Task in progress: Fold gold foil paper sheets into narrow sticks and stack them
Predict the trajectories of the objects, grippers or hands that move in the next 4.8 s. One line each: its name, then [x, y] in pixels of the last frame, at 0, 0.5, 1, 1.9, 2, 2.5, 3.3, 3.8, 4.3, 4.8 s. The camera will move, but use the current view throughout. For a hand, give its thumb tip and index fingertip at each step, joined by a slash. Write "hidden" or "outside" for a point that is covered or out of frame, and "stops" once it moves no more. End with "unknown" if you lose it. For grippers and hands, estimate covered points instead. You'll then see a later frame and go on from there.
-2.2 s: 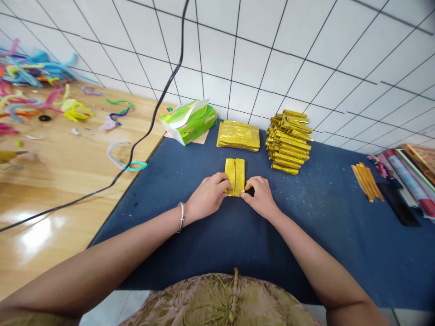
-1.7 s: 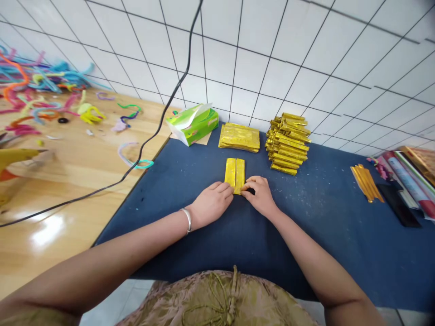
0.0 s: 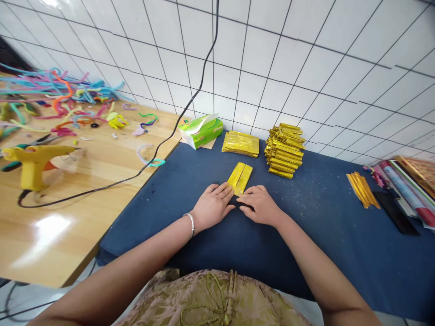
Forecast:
gold foil paper sheet: [239, 178] [246, 188] [239, 188] [235, 186] [235, 186] [232, 186] [232, 185] [232, 185] [232, 182] [230, 181]
left hand: [234, 207]/[237, 193] [228, 197]/[233, 194] [224, 177]/[232, 179] [220, 178]/[233, 175] [221, 180]/[233, 174] [221, 179]/[232, 173] [221, 182]/[231, 172] [223, 184]/[233, 174] [226, 192]/[233, 192] [222, 194]/[226, 193]
right hand: [244, 208]/[237, 201] [235, 213]/[231, 205] [256, 189]/[252, 184] [244, 181]/[236, 173] [244, 181]/[236, 173] [246, 185]/[238, 173] [242, 204]/[236, 188] [241, 204]/[235, 195] [243, 200]/[236, 194] [241, 198]/[236, 194]

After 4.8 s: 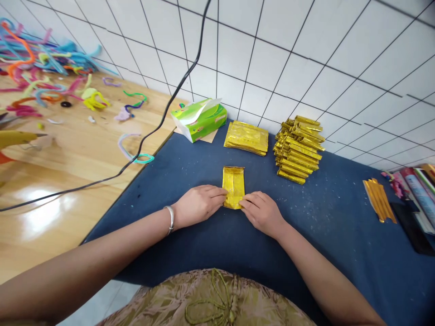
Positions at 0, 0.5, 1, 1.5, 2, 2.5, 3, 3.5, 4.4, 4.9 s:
left hand: [222, 205]/[227, 202] [224, 205]/[228, 202] [226, 197]/[224, 198] [226, 198]/[222, 200] [226, 198]/[222, 199] [228, 202]/[233, 203] [224, 213]/[236, 207] [210, 209]/[221, 207] [220, 190]/[230, 187] [215, 196]/[223, 192]
right hand: [245, 210]/[239, 203] [243, 203]/[240, 202] [243, 196]/[243, 201] [242, 197]/[247, 202] [242, 197]/[249, 202] [243, 198]/[247, 196] [235, 215]/[232, 202] [238, 219]/[233, 203] [249, 209]/[245, 205] [244, 213]/[241, 206]

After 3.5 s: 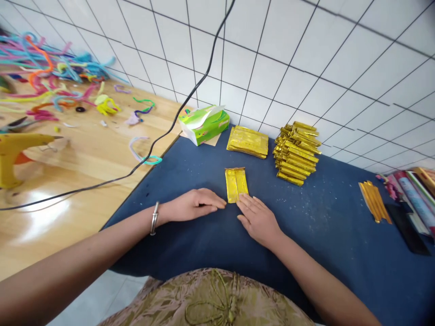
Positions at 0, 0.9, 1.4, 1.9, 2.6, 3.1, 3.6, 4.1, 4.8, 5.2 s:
gold foil paper sheet: [237, 185] [237, 192] [234, 193] [234, 193] [234, 191] stops
left hand: [215, 207]/[225, 205] [224, 189]/[233, 187] [219, 195]/[226, 192] [220, 195]/[222, 195] [215, 197]/[224, 196] [214, 198]/[223, 196] [216, 196]/[220, 196] [218, 195]/[221, 194] [220, 191]/[219, 193] [221, 190]/[220, 193]
right hand: [241, 217]/[236, 202] [251, 208]/[247, 204] [247, 211]/[243, 205] [246, 209]/[245, 205] [250, 208]/[243, 205] [250, 205]/[245, 203] [248, 208]/[244, 204] [248, 205]/[245, 203] [249, 200]/[248, 203] [249, 199]/[249, 202]

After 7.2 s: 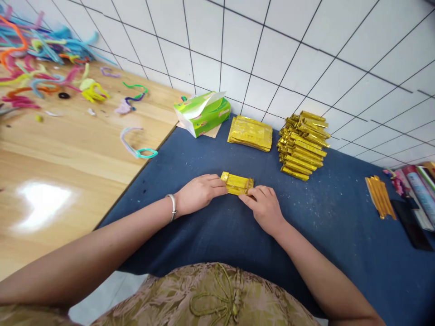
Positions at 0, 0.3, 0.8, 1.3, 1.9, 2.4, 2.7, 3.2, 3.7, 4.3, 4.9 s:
left hand: [219, 193]/[229, 194] [219, 192]/[229, 194] [223, 192]/[228, 192] [222, 197]/[227, 196] [220, 196]/[226, 194] [219, 197]/[224, 194] [219, 196]/[224, 194] [222, 193]/[225, 190] [225, 184]/[226, 185] stops
right hand: [248, 201]/[240, 197] [248, 202]/[238, 198] [250, 201]/[240, 196] [251, 201]/[242, 197] [253, 202]/[245, 196] [255, 203]/[246, 200] [254, 203]/[247, 201] [254, 200]/[249, 197] [255, 192]/[249, 191] [254, 189]/[252, 189] [255, 189]/[252, 190]

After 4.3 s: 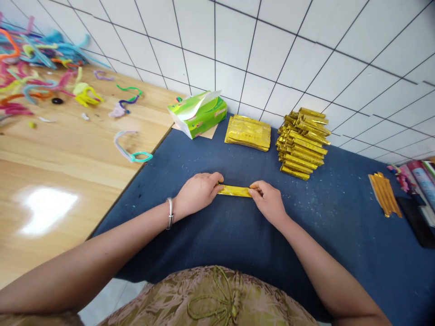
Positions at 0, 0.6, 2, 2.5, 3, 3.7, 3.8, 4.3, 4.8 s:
gold foil paper sheet: [235, 191] [235, 190] [249, 190] [271, 130] [264, 143] [277, 132] [274, 131] [267, 133] [274, 129]
left hand: [222, 186]/[221, 184] [222, 186]/[221, 187] [246, 195]/[240, 189] [268, 140]/[261, 147] [260, 151]/[260, 153] [262, 138]/[261, 142] [258, 135]/[259, 138] [263, 136]/[262, 129] [274, 137]/[267, 130]
right hand: [252, 191]/[250, 190] [253, 190]/[251, 191] [262, 193]/[256, 191] [274, 133]/[275, 128] [269, 144]/[267, 147] [306, 126]/[300, 130] [301, 130]/[296, 132] [274, 140]/[268, 140] [280, 134]/[270, 133]

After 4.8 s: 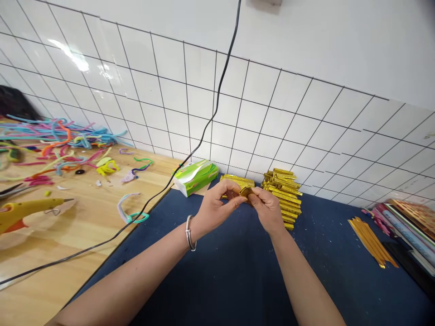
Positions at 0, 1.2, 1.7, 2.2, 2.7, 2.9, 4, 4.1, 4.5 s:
left hand: [245, 198]/[240, 194] [240, 195]/[239, 193] [241, 198]/[241, 198] [241, 198]/[241, 198] [243, 199]/[243, 201] [244, 199]/[242, 203] [244, 198]/[240, 205] [244, 200]/[238, 206] [242, 202]/[237, 207]
right hand: [250, 195]/[243, 194] [250, 197]/[245, 197] [248, 201]/[244, 198] [250, 199]/[249, 200] [248, 200]/[249, 202] [249, 198]/[248, 199] [247, 198]/[253, 208] stops

